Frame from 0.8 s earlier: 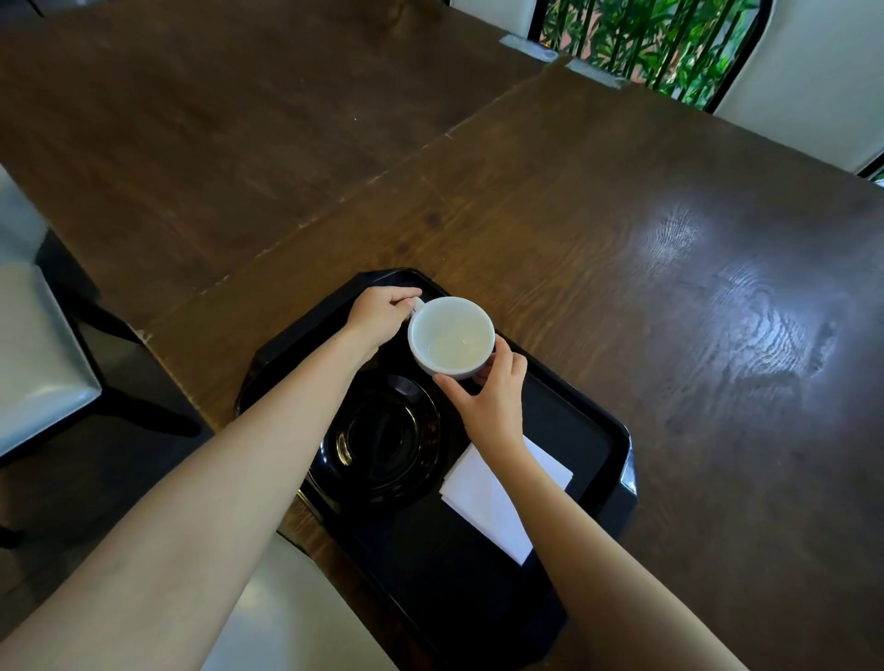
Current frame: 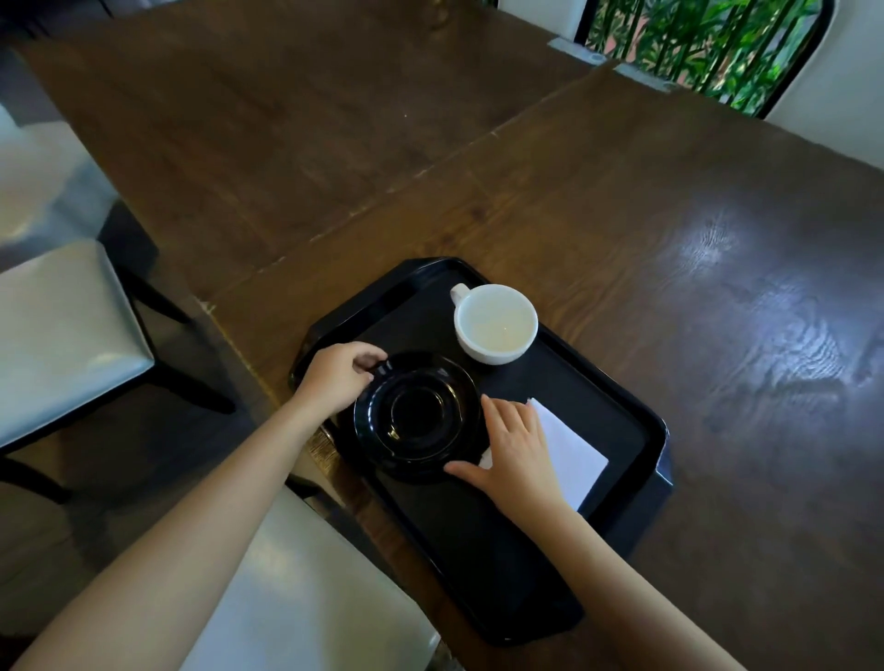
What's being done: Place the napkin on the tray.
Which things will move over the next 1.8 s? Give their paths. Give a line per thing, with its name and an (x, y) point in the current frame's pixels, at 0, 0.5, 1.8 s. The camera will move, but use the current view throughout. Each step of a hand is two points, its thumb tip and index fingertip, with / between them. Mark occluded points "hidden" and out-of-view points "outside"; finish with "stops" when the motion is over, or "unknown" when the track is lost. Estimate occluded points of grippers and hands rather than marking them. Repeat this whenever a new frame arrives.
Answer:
white folded napkin: (555, 457) (555, 457) (554, 502)
left hand: (366, 372)/(385, 355) (359, 365)/(381, 349) (502, 467)/(509, 462)
right hand: (443, 460)/(478, 390) (438, 452)/(477, 385) (523, 484)/(567, 420)

